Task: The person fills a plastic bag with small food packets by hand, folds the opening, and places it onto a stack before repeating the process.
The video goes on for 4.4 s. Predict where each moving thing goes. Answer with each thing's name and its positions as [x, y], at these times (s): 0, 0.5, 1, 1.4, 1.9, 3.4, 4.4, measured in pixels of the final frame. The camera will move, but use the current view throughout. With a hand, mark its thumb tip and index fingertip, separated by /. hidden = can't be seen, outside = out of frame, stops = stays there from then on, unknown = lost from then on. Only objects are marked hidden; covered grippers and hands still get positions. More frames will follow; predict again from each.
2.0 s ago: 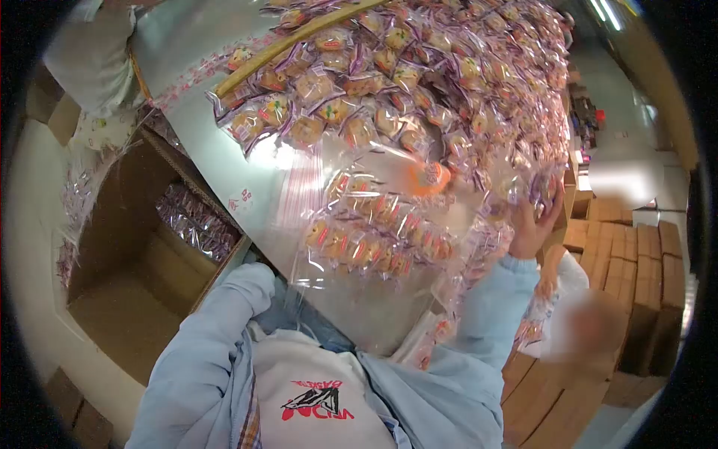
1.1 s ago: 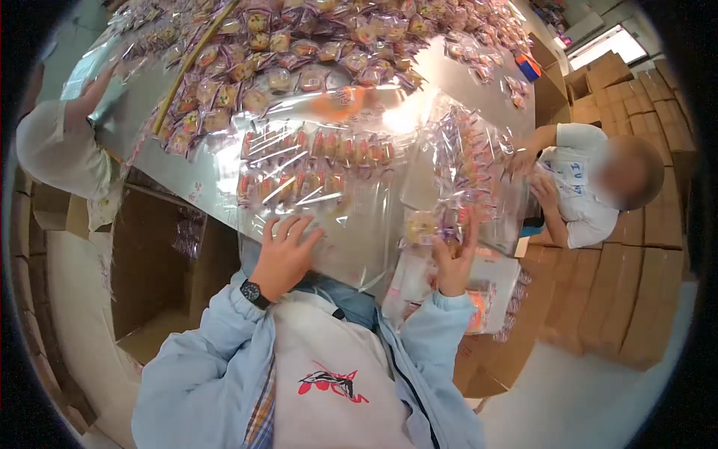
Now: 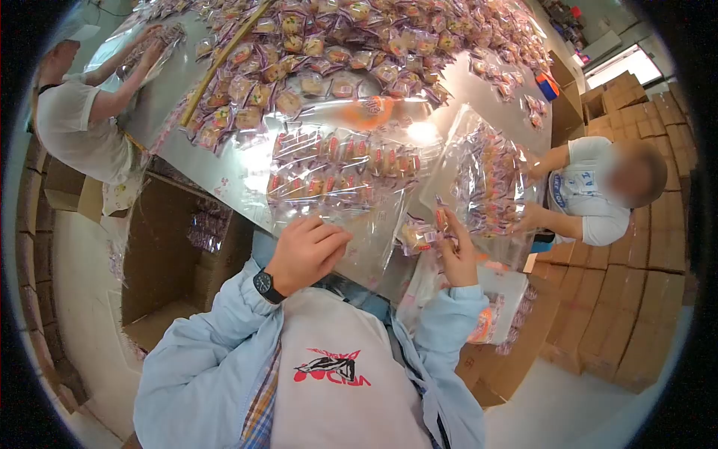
handful of purple-edged snack packets: [435, 230] [453, 219] [471, 210] [452, 255] [338, 243] [363, 238] [358, 252]
purple-edged wrapped cake packet: hidden hidden hidden hidden hidden [395, 269] [408, 290]
left hand: [338, 245]/[349, 237] [336, 241]/[343, 232] [335, 235]/[341, 228] [350, 221]/[350, 214] [345, 207]/[347, 197] [360, 255]/[362, 232] [360, 242]/[362, 238]
right hand: [439, 236]/[451, 208] [464, 217]/[458, 201] [487, 201]/[483, 187] [477, 266]/[457, 242] [342, 264]/[337, 241] [377, 272]/[389, 265] [391, 285]/[404, 279]

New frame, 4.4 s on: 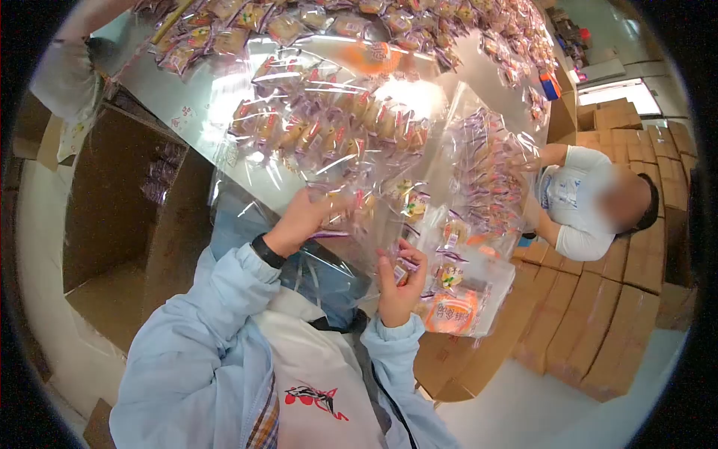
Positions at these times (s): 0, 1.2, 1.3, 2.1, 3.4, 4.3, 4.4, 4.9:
handful of purple-edged snack packets: [346, 211] [361, 205] [360, 202] [362, 186] [363, 181] [368, 174] [369, 174] [375, 173]
purple-edged wrapped cake packet: [402, 267] [372, 273] [372, 271] [368, 271] [368, 273] [371, 274] stops
left hand: [351, 197]/[352, 194] [362, 226]/[362, 180] [362, 223]/[360, 174] [359, 207]/[351, 163] [363, 212]/[375, 186] [369, 206]/[386, 177] [366, 199]/[385, 175] [373, 204]/[392, 186]
right hand: [381, 259]/[398, 253] [354, 270]/[371, 247] [355, 271]/[372, 247] [353, 273]/[367, 249] [352, 272]/[365, 250] [357, 273]/[369, 252] stops

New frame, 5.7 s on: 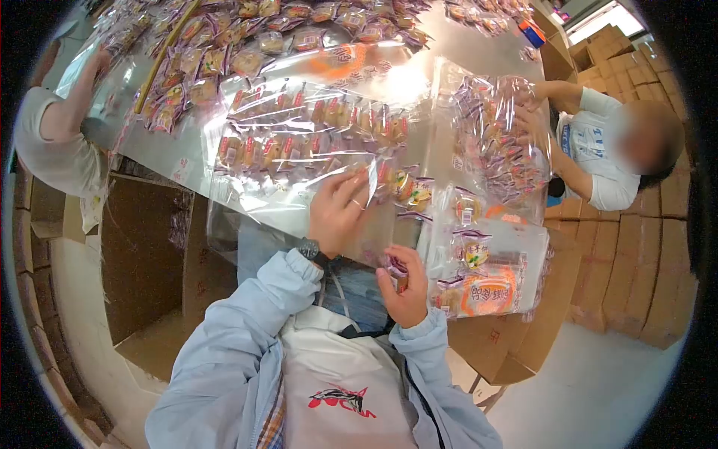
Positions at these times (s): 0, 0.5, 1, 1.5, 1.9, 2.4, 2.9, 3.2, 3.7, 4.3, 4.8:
purple-edged wrapped cake packet: [397, 273] [398, 271] [398, 271] [390, 269] [390, 269] [390, 268] [407, 270] [413, 268] [417, 267] [426, 261] [416, 274]
left hand: [367, 207]/[373, 178] [356, 196]/[368, 168] [349, 196]/[358, 167] [337, 209]/[352, 168] [335, 199]/[354, 174] [346, 193]/[356, 163] [344, 188]/[353, 160] [304, 194]/[304, 163] [262, 179]/[265, 154] [258, 190]/[253, 160] [291, 193]/[294, 164]
right hand: [381, 272]/[388, 251] [384, 271]/[391, 251] [382, 269]/[390, 250] [374, 271]/[381, 250] [374, 271]/[380, 251] [376, 271]/[382, 251] [388, 266]/[395, 255] [393, 266]/[403, 254] [398, 263]/[406, 252] [407, 257]/[417, 245] [396, 277]/[407, 256]

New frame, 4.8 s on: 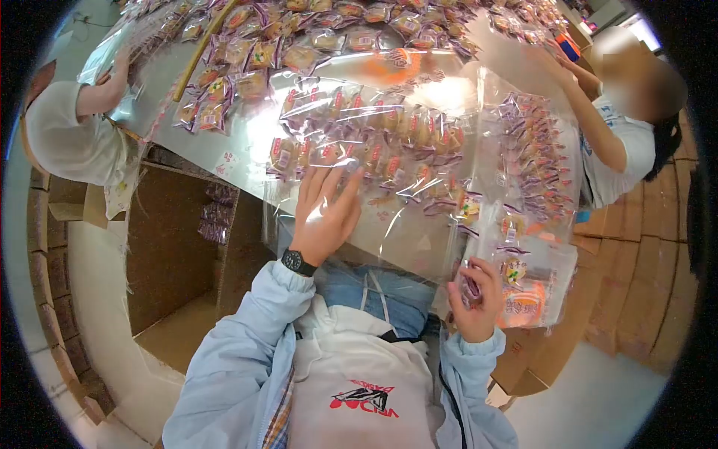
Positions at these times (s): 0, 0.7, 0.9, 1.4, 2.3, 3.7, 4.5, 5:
purple-edged wrapped cake packet: [469, 209] [469, 209] [469, 209] [480, 216] [376, 252] [368, 186] hidden hidden
purple-edged wrapped cake packet: [469, 288] [461, 289] hidden hidden [396, 282] [376, 214] hidden hidden
left hand: [350, 200]/[358, 172] [362, 186]/[371, 163] [360, 188]/[371, 164] [363, 189]/[369, 166] [370, 195]/[371, 166] [357, 192]/[354, 179] [368, 178]/[365, 168] [368, 172]/[362, 158]
right hand: [449, 290]/[463, 271] [441, 290]/[452, 257] [464, 243]/[478, 207] [474, 241]/[480, 211] [391, 263]/[411, 237] [363, 201]/[374, 173] [396, 194]/[397, 168] [386, 194]/[388, 159]

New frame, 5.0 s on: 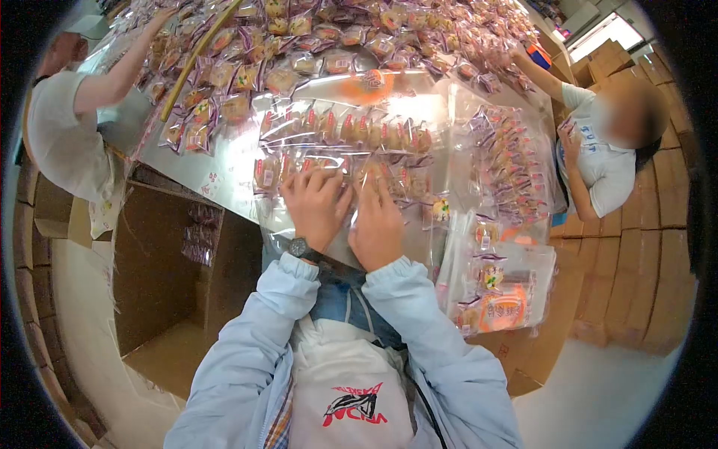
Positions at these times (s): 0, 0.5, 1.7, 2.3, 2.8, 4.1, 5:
left hand: [346, 189]/[340, 176] [354, 201]/[358, 173] [353, 188]/[354, 164] [332, 188]/[337, 163] [331, 190]/[332, 157] [333, 173]/[327, 156] [331, 163]/[322, 149]
right hand: [363, 208]/[364, 175] [373, 217]/[373, 179] [369, 196]/[375, 166] [368, 190]/[367, 153] [356, 202]/[368, 185] [340, 196]/[345, 175] [346, 179]/[340, 156]

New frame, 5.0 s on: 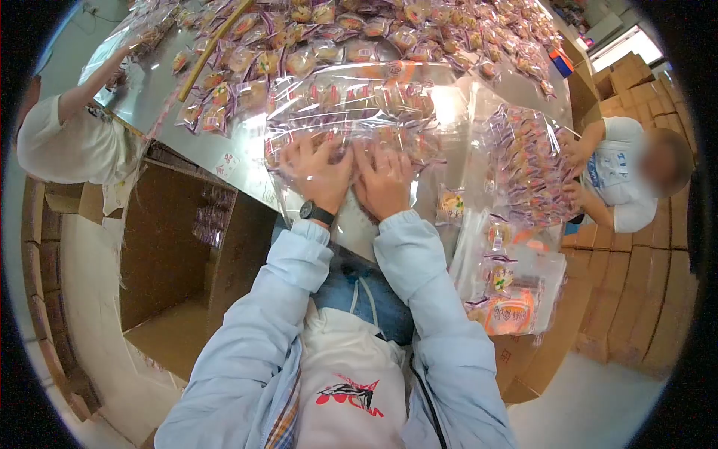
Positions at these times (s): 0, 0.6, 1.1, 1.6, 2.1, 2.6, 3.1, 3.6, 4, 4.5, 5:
left hand: [348, 150]/[339, 136] [345, 150]/[338, 131] [343, 147]/[338, 124] [345, 168]/[347, 144] [418, 180]/[421, 141] [409, 186]/[424, 159] [403, 183]/[411, 163] [418, 201]/[441, 173] [416, 186]/[430, 169] [365, 239]/[379, 214] [320, 211]/[305, 192]
right hand: [361, 167]/[357, 143] [360, 154]/[358, 129] [353, 140]/[350, 114] [395, 235]/[403, 220] [440, 210]/[441, 204] [447, 228]/[448, 224] [442, 237]/[444, 232] [434, 236]/[436, 231] [435, 246]/[437, 240] [407, 270]/[414, 257] [333, 211]/[333, 169]

